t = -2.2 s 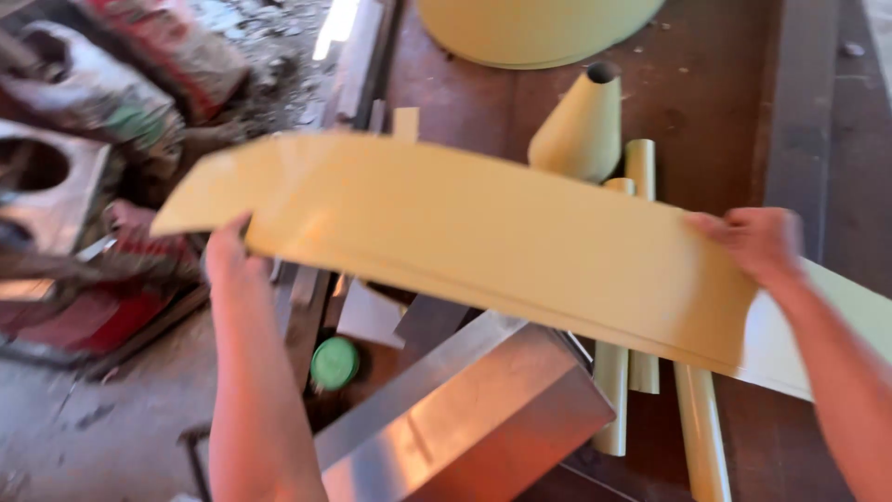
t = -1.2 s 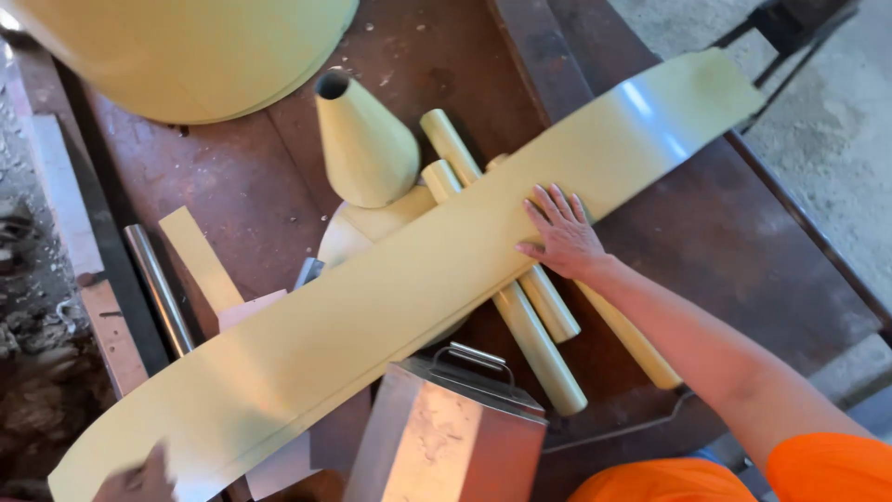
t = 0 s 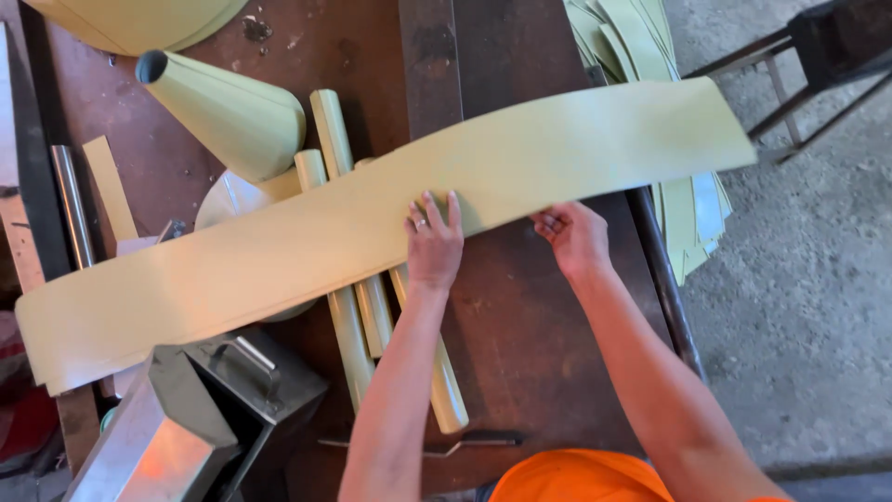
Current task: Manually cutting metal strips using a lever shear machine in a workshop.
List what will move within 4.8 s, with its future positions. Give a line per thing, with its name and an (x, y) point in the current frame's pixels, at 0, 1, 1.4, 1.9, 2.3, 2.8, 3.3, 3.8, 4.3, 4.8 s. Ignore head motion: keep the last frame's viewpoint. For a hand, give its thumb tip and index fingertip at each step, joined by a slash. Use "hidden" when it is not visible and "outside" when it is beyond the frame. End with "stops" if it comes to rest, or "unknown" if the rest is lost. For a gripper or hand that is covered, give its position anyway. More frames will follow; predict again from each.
stack of long yellow metal strips: (376, 218) (371, 225) (365, 223) (365, 219) (345, 213) (349, 202) (349, 202) (349, 202) (349, 202) (382, 216)
flat steel bar tool with black handle: (429, 452) (429, 452) (429, 452) (429, 452) (429, 452) (429, 452) (413, 451) outside (670, 397) (647, 354)
long dark steel beam: (432, 70) (431, 75) (462, 54) (542, 226) (546, 233) (551, 251) stops
left hand: (440, 225)/(442, 191) (437, 215)/(441, 187) (440, 217)/(441, 191) (430, 226)/(436, 200) (445, 251)/(425, 215) outside outside (373, 443)/(369, 439) (400, 388)/(395, 389) (505, 234)/(471, 212)
right hand: (560, 204)/(552, 204) (478, 193)/(462, 186) (522, 209)/(513, 205) (611, 332)/(597, 328) (640, 393)/(617, 389) (621, 340)/(629, 335) (487, 436)/(490, 407) (536, 489)/(535, 470) (720, 441)/(734, 433) (665, 419)/(676, 405)

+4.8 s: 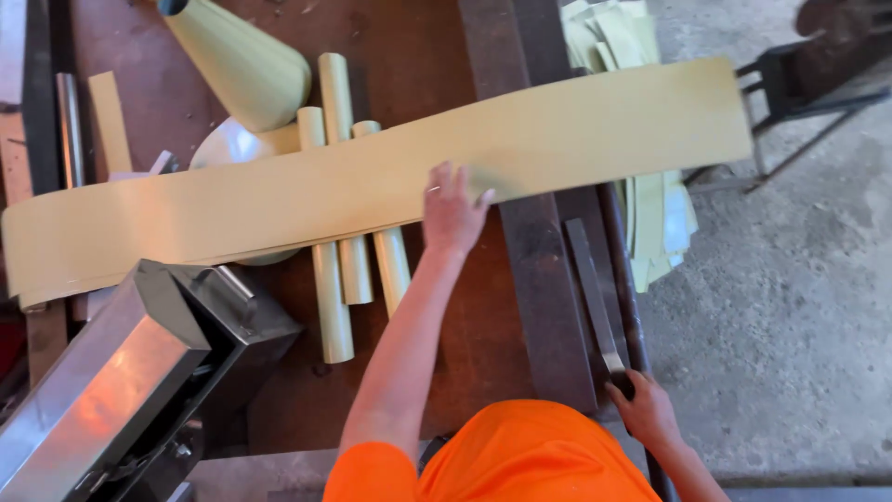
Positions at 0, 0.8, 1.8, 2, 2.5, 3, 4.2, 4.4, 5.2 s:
stack of long yellow metal strips: (376, 181) (393, 191) (365, 195) (362, 199) (343, 189) (362, 146) stops
stainless steel toolbox: (118, 390) (118, 390) (118, 390) (118, 390) (118, 390) (118, 390) (163, 328) (174, 315) (244, 394)
flat steel bar tool with black handle: (599, 314) (565, 290) stops
left hand: (488, 198)/(460, 174) (416, 224)/(414, 248) (413, 206)/(379, 185) (422, 208)/(387, 186) (424, 214)/(405, 206) (324, 345)/(318, 346) outside/(37, 462) (4, 482)/(44, 432) (71, 493)/(106, 448)
right hand: (611, 386)/(622, 376) (663, 148)/(655, 146) (577, 152)/(582, 147) (650, 171)/(651, 180) (631, 133)/(660, 121) (543, 117)/(547, 110) (258, 212)/(270, 214) (261, 216)/(259, 210) (372, 363)/(373, 357)

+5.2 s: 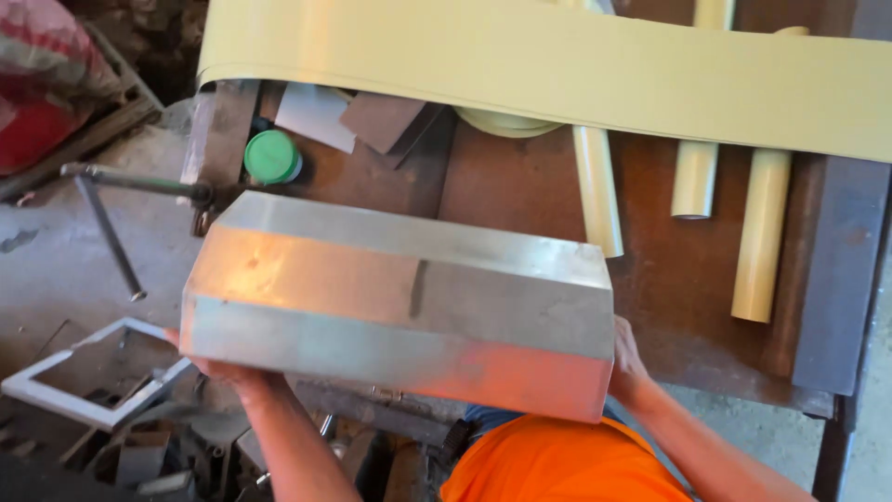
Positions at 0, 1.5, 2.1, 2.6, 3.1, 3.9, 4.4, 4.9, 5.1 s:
stack of long yellow metal strips: (571, 67) (571, 67) (608, 95) (546, 79) (567, 73) (651, 48) (642, 29) stops
single yellow metal strip with gray back: hidden hidden hidden hidden hidden hidden (697, 98) (608, 161) (558, 152)
stainless steel toolbox: (401, 307) (291, 270) stops
left hand: (172, 336)/(212, 297) (521, 404)/(510, 414) (437, 55)/(433, 83) (426, 27)/(423, 33) (437, 42)/(429, 44) (737, 138)/(715, 97) (640, 105)/(615, 126) (581, 171)/(573, 173) (532, 184)/(524, 185)
right hand: (576, 341)/(576, 335) outside outside unknown

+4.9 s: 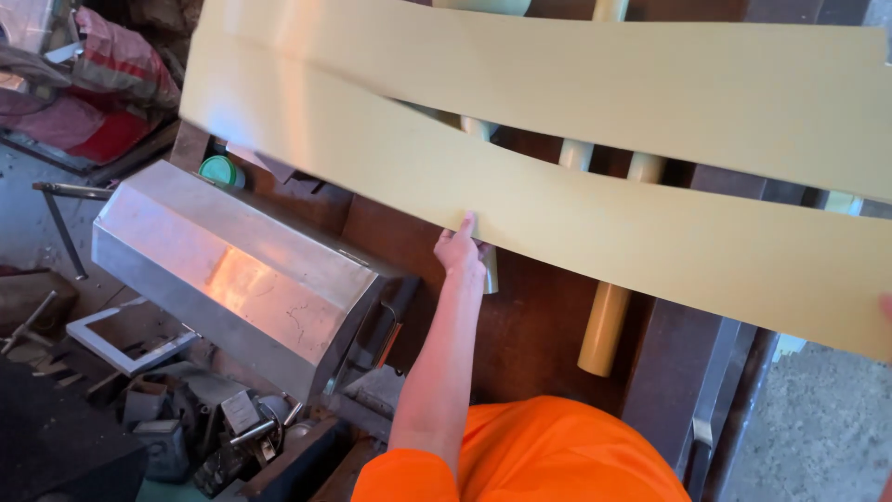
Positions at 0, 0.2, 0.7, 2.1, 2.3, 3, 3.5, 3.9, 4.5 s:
single yellow metal strip with gray back: (509, 199) (454, 193) (455, 192) (471, 200) stops
left hand: (467, 209)/(465, 211) (430, 220)/(430, 221) (428, 222)/(412, 224) (681, 309)/(718, 208) (681, 309)/(719, 210) unknown
right hand: (856, 288)/(844, 291) (790, 288)/(785, 288) (717, 271)/(719, 278) (715, 277)/(714, 279) (715, 278)/(716, 279) (710, 288)/(711, 290) (712, 290)/(712, 290) (712, 287)/(712, 289) (690, 369)/(711, 379)

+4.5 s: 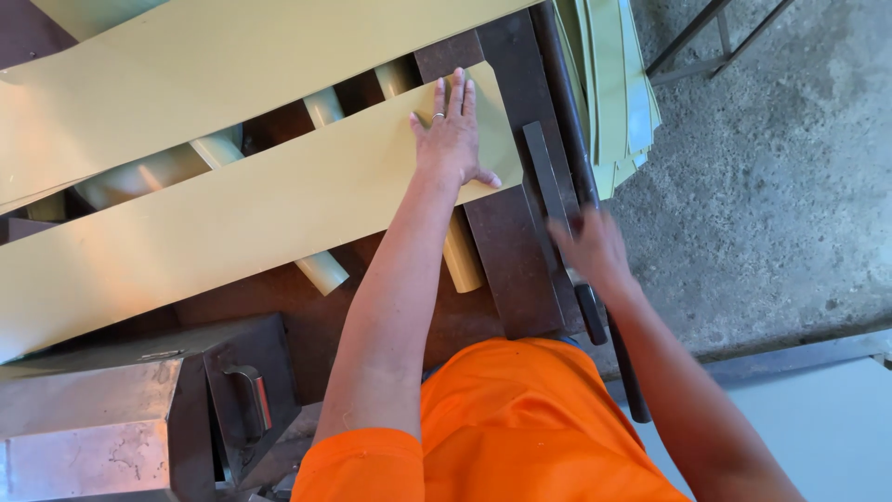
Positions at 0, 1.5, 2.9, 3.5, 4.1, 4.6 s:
single yellow metal strip with gray back: (237, 220) (255, 218) (246, 219) (225, 229) (220, 229) (198, 242)
flat steel bar tool with black handle: (556, 216) (635, 191) (534, 205) (544, 220) stops
left hand: (493, 194)/(468, 78) (493, 197)/(462, 81) (489, 197)/(459, 84) (490, 199)/(461, 92) (394, 209)/(410, 170) (362, 166)/(358, 167)
right hand: (546, 235)/(569, 230) (600, 235)/(592, 271) (566, 218)/(573, 261) (542, 182)/(559, 190) (516, 130)/(512, 99) (511, 118)/(519, 112)

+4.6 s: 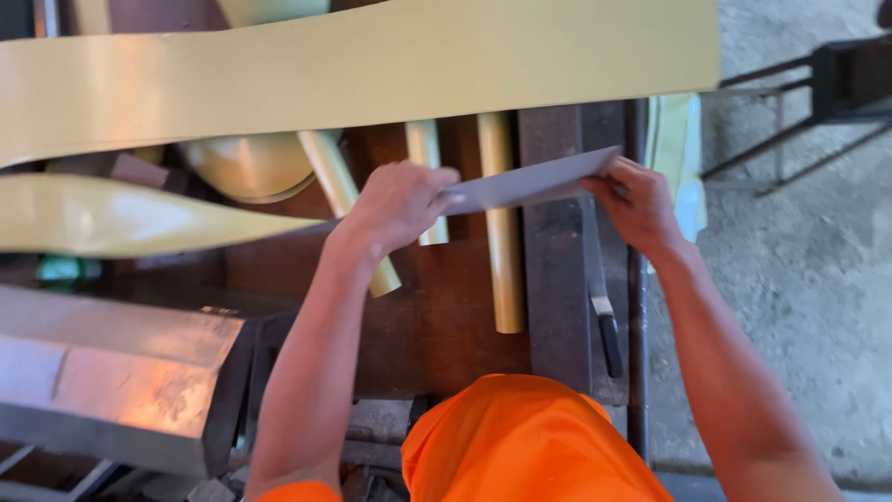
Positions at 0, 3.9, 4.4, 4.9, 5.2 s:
single yellow metal strip with gray back: (293, 226) (391, 173) (397, 179) (386, 185) (351, 204)
left hand: (458, 195)/(452, 194) (286, 183)/(285, 186) (296, 194)/(298, 197) (256, 205)/(252, 211) (250, 213)/(204, 228)

